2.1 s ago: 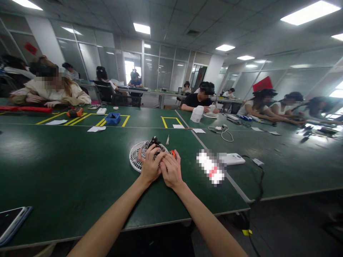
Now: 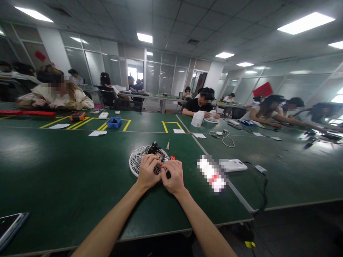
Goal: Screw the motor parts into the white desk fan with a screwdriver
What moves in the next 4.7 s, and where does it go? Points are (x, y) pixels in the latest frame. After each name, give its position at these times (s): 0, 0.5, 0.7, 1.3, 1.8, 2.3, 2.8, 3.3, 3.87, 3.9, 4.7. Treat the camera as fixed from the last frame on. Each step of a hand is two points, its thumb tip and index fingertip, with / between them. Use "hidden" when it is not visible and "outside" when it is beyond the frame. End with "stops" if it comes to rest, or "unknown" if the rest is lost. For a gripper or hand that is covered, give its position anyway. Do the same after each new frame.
orange and black screwdriver: (173, 158) (173, 158) (173, 158) (173, 158) (174, 161) (179, 164) (178, 158) (182, 158) stops
left hand: (160, 166)/(161, 165) (158, 167)/(160, 166) (158, 166)/(160, 165) (159, 163)/(159, 164) (157, 159)/(155, 162) (158, 160)/(158, 161) (154, 159)/(156, 159) (158, 159)/(158, 158) (157, 159)/(158, 156) stops
right hand: (163, 169)/(160, 169) (162, 171)/(159, 170) (161, 171)/(158, 170) (162, 170)/(160, 169) (173, 163)/(173, 160) (176, 163)/(181, 157) (180, 153)/(183, 154) (184, 153)/(188, 157) (184, 155)/(188, 157) (184, 155)/(188, 157) (185, 155)/(188, 154)

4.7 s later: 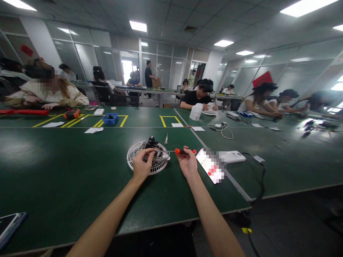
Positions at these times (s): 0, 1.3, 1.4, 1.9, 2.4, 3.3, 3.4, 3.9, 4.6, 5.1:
orange and black screwdriver: (180, 151) (178, 144) (178, 144) (181, 145) (184, 147) (183, 149) stops
left hand: (153, 152)/(154, 150) (157, 146)/(159, 145) (157, 147)/(159, 146) (159, 150)/(162, 145) (156, 149)/(152, 138) (157, 149)/(153, 139) (157, 149)/(153, 139) stops

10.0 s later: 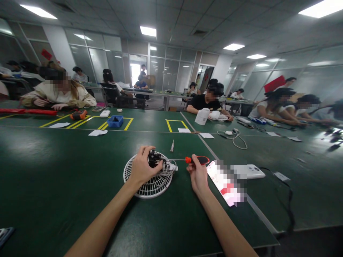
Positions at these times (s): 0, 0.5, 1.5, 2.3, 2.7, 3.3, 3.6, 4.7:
right hand: (193, 155)/(195, 158) (194, 156)/(197, 160) (196, 156)/(197, 158) (194, 153)/(196, 157) (195, 153)/(196, 157) (196, 152)/(197, 157) (203, 151)/(202, 157) (194, 152)/(195, 159)

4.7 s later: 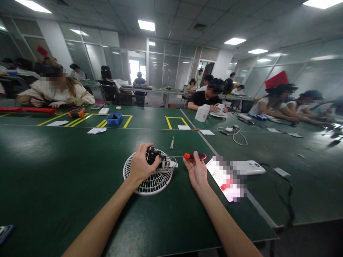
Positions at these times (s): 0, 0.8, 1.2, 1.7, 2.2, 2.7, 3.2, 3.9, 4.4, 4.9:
right hand: (194, 149)/(195, 155) (192, 150)/(195, 153) (192, 154)/(194, 150) (188, 152)/(191, 151) (187, 153)/(190, 152) (185, 154)/(189, 154) (184, 154)/(187, 154) (184, 155)/(187, 155) (186, 151)/(188, 156) (185, 154)/(191, 154)

